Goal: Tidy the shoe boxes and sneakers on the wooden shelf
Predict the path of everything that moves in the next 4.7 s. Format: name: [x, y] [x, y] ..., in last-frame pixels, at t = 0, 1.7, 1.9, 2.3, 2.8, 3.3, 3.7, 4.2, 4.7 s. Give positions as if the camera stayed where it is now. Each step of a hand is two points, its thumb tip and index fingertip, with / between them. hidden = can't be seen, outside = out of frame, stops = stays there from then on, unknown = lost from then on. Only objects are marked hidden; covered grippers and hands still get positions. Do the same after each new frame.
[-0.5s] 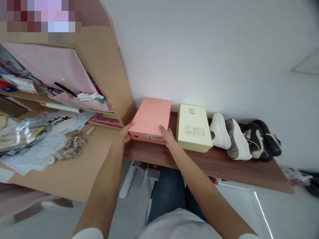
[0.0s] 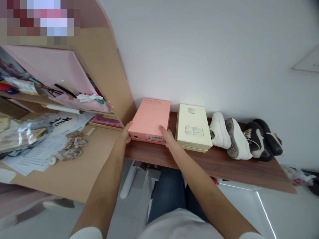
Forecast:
pink shoe box: [150, 119] [154, 117] [154, 117] [158, 116] [154, 118] [149, 120] [148, 122] [149, 121] [151, 120]
left hand: [132, 122]/[137, 123] [136, 125]/[144, 125] [140, 128]/[146, 129] [144, 128]/[149, 130] [137, 128]/[133, 125] [127, 124]/[123, 118] [130, 127]/[125, 120] [131, 127]/[127, 121] [135, 125]/[124, 117]

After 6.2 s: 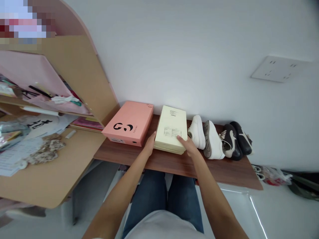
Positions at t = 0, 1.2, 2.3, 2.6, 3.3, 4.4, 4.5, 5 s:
cream shoe box: [171, 129] [172, 128] [178, 129] [172, 128] [167, 129] stops
left hand: [155, 132]/[159, 132] [159, 131]/[163, 126] [162, 141]/[164, 141] [158, 138]/[157, 136] [156, 138]/[153, 134] [154, 137]/[151, 132] [154, 136]/[151, 132] [168, 144]/[161, 133]
right hand: [178, 137]/[178, 134] [177, 135]/[181, 125] [196, 141]/[194, 134] [191, 141]/[188, 135] [178, 143]/[176, 138] [178, 140]/[182, 134] [178, 139]/[182, 134] [199, 148]/[198, 141]

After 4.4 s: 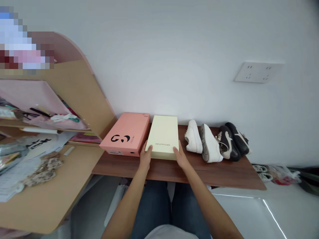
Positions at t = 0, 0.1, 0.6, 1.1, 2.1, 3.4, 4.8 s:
white sneaker: [211, 144] [211, 144] [211, 144] [211, 144] [206, 141] [204, 135] [206, 138]
left hand: [151, 145]/[148, 141] [152, 144]/[148, 140] [164, 151]/[157, 141] [194, 151]/[188, 141] [198, 150]/[195, 143] [197, 150]/[197, 144] [233, 160]/[226, 146]
right hand: [175, 146]/[179, 140] [175, 145]/[179, 140] [195, 152]/[195, 145] [228, 159]/[226, 154] [208, 156]/[210, 149] [204, 153]/[203, 146] [245, 141]/[245, 141]

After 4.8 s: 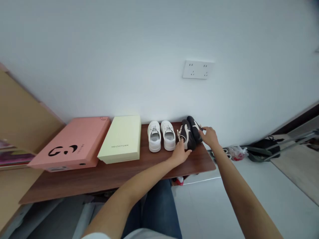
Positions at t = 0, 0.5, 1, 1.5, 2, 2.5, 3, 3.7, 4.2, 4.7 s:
pink shoe box: [73, 143] [73, 143] [73, 143] [73, 143] [73, 143] [73, 143] [73, 143] [73, 143] [69, 146] [61, 140]
black sneaker with cream stripe: [186, 135] [185, 131] [183, 128] [182, 129] [182, 128] [183, 133] stops
left hand: [190, 150]/[184, 139] [195, 148]/[191, 143] [192, 145]/[192, 139] [191, 144]/[190, 139] [191, 141]/[190, 137] [140, 175]/[146, 176] [104, 210]/[102, 220] [31, 180]/[32, 176] [37, 164]/[32, 168] [60, 166]/[36, 156]
right hand: [199, 131]/[200, 131] [198, 138]/[200, 135] [196, 142]/[198, 138] [194, 142]/[196, 138] [193, 138]/[193, 135] [169, 164]/[165, 159] [128, 213]/[121, 221] [82, 177]/[91, 165] [87, 157]/[92, 153] [82, 205]/[84, 208]

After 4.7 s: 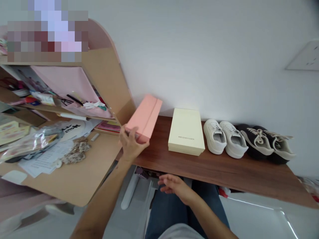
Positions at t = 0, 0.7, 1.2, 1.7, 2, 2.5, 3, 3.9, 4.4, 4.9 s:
pink shoe box: [145, 119] [150, 124] stops
cream shoe box: [186, 131] [186, 131] [188, 122] [190, 131] stops
white sneaker: [233, 139] [233, 139] [233, 139] [233, 139] [233, 139] [239, 138] [238, 145] stops
black sneaker with cream stripe: [255, 141] [255, 141] [255, 141] [255, 141] [255, 141] [255, 141] [255, 141] [263, 143] [263, 147] [263, 147]
black sneaker with cream stripe: [278, 145] [278, 145] [278, 145] [278, 145] [278, 145] [278, 145] [278, 145] [281, 138] [275, 139] [275, 139]
left hand: [145, 139]/[135, 127] [170, 151]/[164, 139] [197, 140]/[184, 129] [204, 156]/[214, 154] [205, 158]/[211, 156] [223, 138]/[222, 141] [221, 149]/[214, 140] [268, 162]/[260, 155] [253, 200]/[250, 183] [147, 169]/[146, 165]
right hand: [164, 177]/[160, 179] [208, 155]/[206, 149] [199, 149]/[191, 146] [219, 158]/[212, 153] [246, 175]/[238, 170] [245, 145]/[245, 146] [261, 162]/[260, 160] [288, 148]/[287, 150] [297, 158]/[301, 160] [231, 173]/[228, 167]

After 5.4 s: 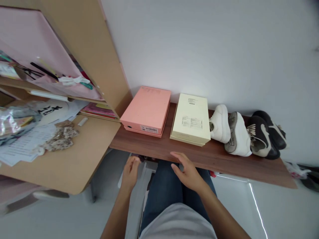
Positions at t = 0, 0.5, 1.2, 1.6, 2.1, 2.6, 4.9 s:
left hand: [136, 159]/[139, 163] [120, 120]/[121, 118] [127, 110]/[131, 111] [128, 111]/[133, 113] [128, 111]/[133, 113] [123, 108]/[131, 111] [135, 126]/[139, 126]
right hand: [174, 166]/[170, 153] [155, 130]/[161, 121] [155, 121]/[164, 117] [157, 122]/[165, 119] [158, 122]/[164, 118] [160, 124]/[164, 118] [159, 119]/[165, 105]

